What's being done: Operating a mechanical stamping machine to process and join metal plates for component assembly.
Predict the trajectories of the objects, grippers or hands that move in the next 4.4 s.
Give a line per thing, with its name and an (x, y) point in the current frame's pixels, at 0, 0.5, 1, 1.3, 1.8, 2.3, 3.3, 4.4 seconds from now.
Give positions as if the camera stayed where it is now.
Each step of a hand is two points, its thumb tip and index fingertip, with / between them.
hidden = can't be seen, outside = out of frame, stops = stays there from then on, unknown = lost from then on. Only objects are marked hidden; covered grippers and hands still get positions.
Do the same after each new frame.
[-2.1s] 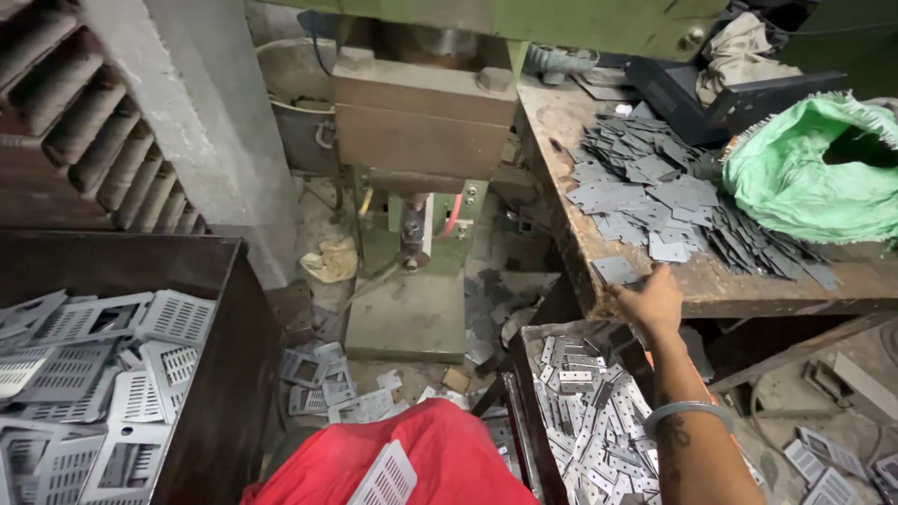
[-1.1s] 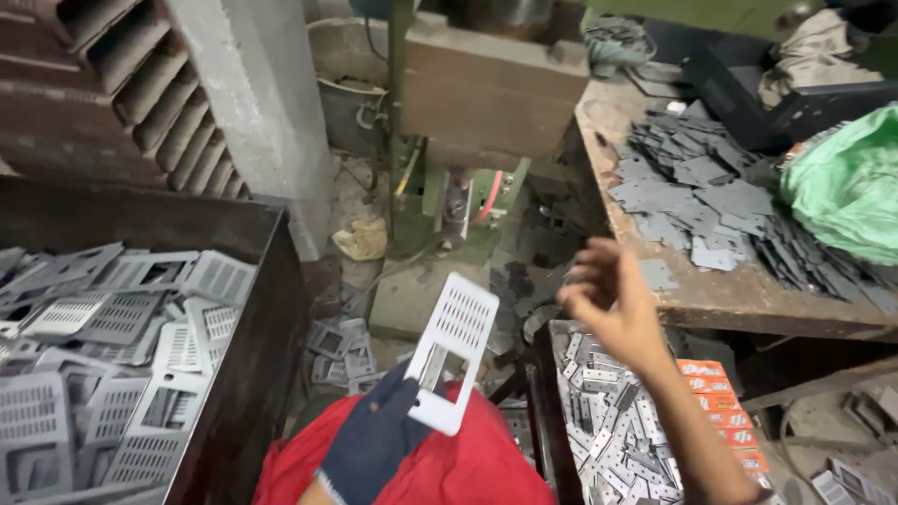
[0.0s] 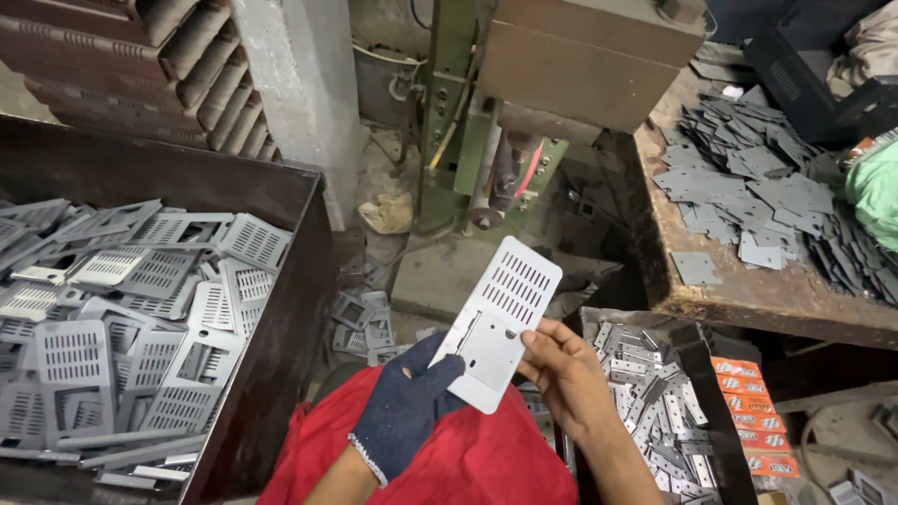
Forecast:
slotted metal panel: (495, 323) (493, 319) (517, 305) (556, 257) (521, 202) (521, 198) (513, 205) (524, 192)
small flat metal cover plate: (490, 349) (486, 347) (505, 334) (541, 284) (521, 207) (520, 204) (523, 206) (534, 189)
left hand: (456, 361)/(471, 337) (452, 360)/(464, 335) (468, 344)/(485, 321) (499, 290)/(517, 265) (476, 219)/(491, 213) (477, 215)/(490, 210) (483, 234)/(482, 195) (497, 208)/(488, 171)
right hand: (533, 334)/(523, 322) (531, 333)/(522, 322) (553, 320)/(545, 308) (599, 264)/(592, 251) (566, 189)/(550, 176) (563, 187)/(550, 177) (569, 185)/(560, 175) (584, 153)/(574, 148)

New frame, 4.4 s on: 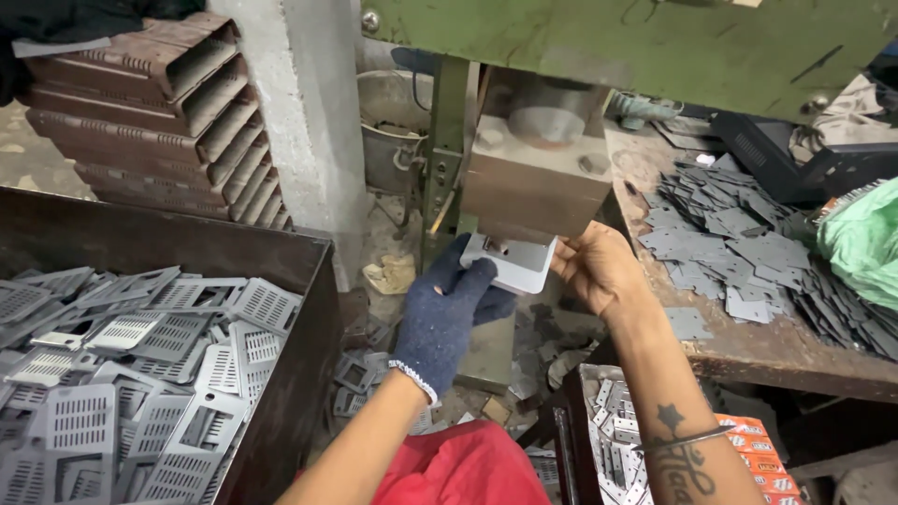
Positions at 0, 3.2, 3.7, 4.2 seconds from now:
slotted metal panel: hidden (237, 335) (144, 390) (330, 375)
left hand: (485, 271)/(477, 238) (163, 389)/(160, 365) (107, 417)/(107, 393) (310, 405)/(305, 389)

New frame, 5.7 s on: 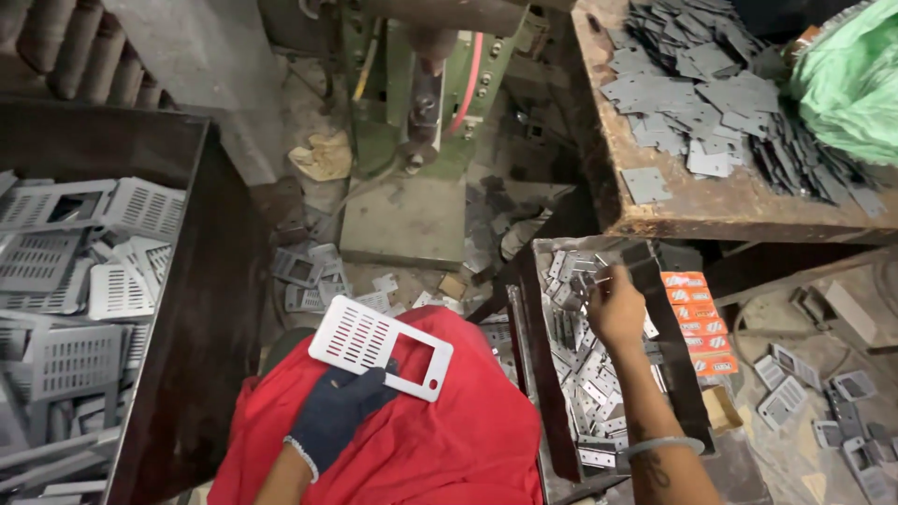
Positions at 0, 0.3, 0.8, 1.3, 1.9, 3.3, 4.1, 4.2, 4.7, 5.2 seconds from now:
slotted metal panel: (382, 348) (385, 348) (380, 351) (373, 348) (355, 341) (369, 74) (381, 76) (383, 76) (414, 79) (410, 90)
small metal hinge: hidden (472, 327) (403, 379) (392, 374) (382, 357) (413, 101) hidden hidden hidden hidden
left hand: (375, 376)/(381, 355) (377, 377)/(383, 355) (375, 384)/(382, 368) (368, 381)/(377, 368) (345, 368)/(354, 358) (346, 107)/(363, 95) (363, 118)/(373, 90) (349, 124)/(357, 83) (343, 86)/(360, 91) (349, 119)/(351, 76)
right hand: (592, 285)/(603, 279) (490, 327)/(485, 320) (412, 381)/(407, 373) (406, 378)/(401, 364) (423, 372)/(418, 363) (490, 139)/(485, 135) (497, 117)/(492, 116) (499, 118)/(497, 117) (523, 123)/(515, 118) (524, 135)/(518, 134)

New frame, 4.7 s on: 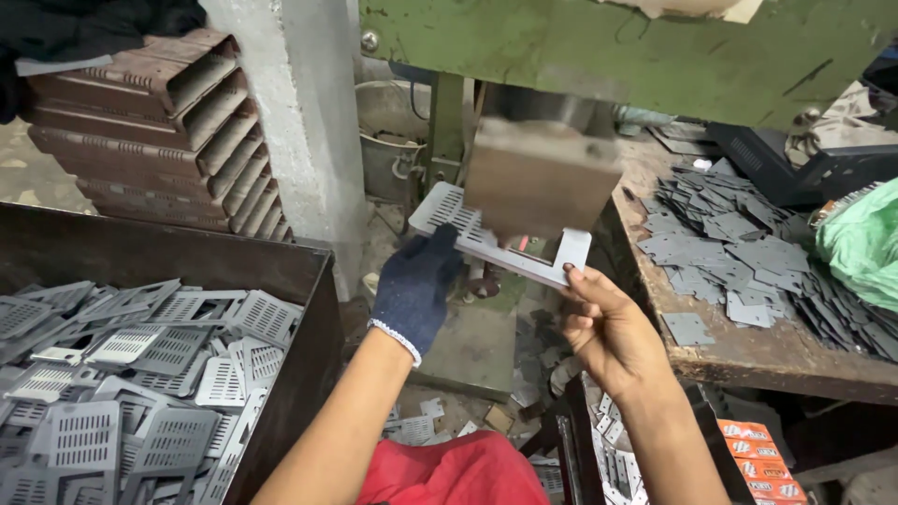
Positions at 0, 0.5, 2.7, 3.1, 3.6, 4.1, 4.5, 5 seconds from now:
slotted metal panel: (498, 238) (494, 246) hidden (464, 413) (467, 417) (464, 429) (466, 428) (499, 410)
small metal hinge: hidden hidden hidden (438, 433) (439, 432) (437, 438) (440, 437) (469, 416)
small flat metal cover plate: hidden hidden (612, 323) (461, 443) (460, 447) (457, 455) (460, 454) (491, 435)
left hand: (446, 240)/(457, 243) (447, 262)/(453, 234) unknown
right hand: (579, 274)/(572, 270) (580, 283)/(575, 281) (639, 333)/(669, 318) (476, 481)/(502, 426) (497, 437)/(505, 408) (491, 443)/(485, 433) (492, 442)/(487, 431) (530, 423)/(524, 413)

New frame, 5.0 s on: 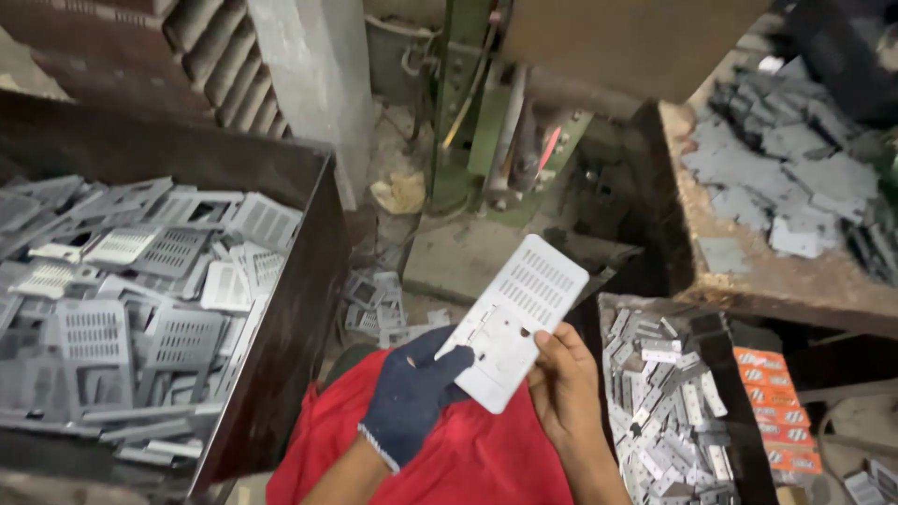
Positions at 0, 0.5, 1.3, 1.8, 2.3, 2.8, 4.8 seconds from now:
slotted metal panel: (512, 323) (561, 223) (532, 191) (544, 180) (544, 179) (553, 165) hidden
small metal hinge: (480, 327) (522, 213) (504, 176) hidden hidden hidden hidden
small flat metal cover plate: (502, 346) (557, 242) (542, 190) (553, 180) (554, 180) (563, 165) hidden
left hand: (464, 353)/(476, 332) (517, 250)/(527, 231) (508, 206)/(517, 188) (527, 207)/(528, 165) (527, 203)/(527, 165) (536, 184)/(529, 147) (211, 333)/(205, 321)
right hand: (543, 337)/(538, 326) (614, 228)/(598, 214) (587, 165)/(586, 158) (599, 150)/(587, 145) (602, 150)/(589, 144) (613, 130)/(596, 128) unknown

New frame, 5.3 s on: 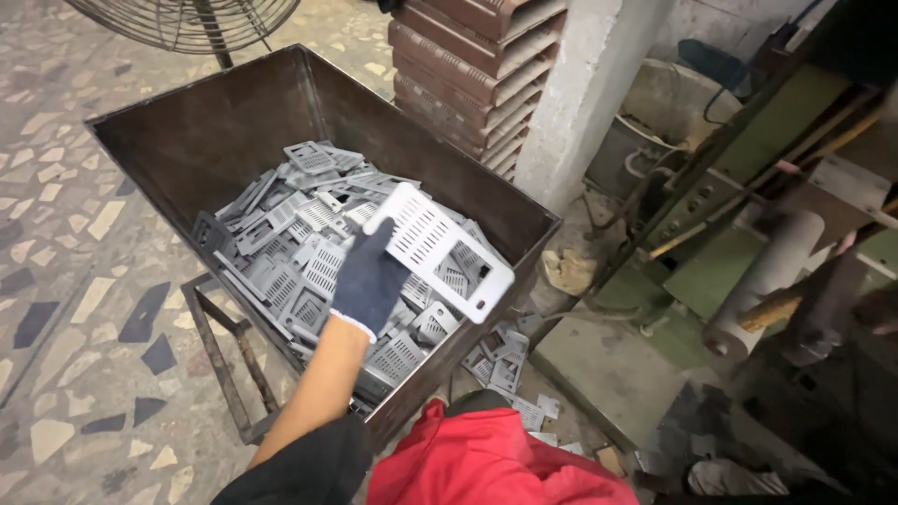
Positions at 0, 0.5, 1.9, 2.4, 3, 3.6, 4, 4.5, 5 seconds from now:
slotted metal panel: (438, 252) (578, 445) (627, 451) (677, 398) (662, 384) (675, 390) (679, 391) (703, 377) (782, 326)
small metal hinge: hidden hidden (628, 483) (683, 444) (681, 445) (696, 441) (699, 443) (731, 429) (815, 376)
left hand: (392, 229)/(398, 212) (560, 387)/(568, 378) (607, 449)/(618, 437) (646, 404)/(658, 386) (665, 414)/(665, 400) (653, 404)/(656, 393) (652, 407)/(659, 400) (678, 393)/(684, 383) (757, 333)/(754, 333)

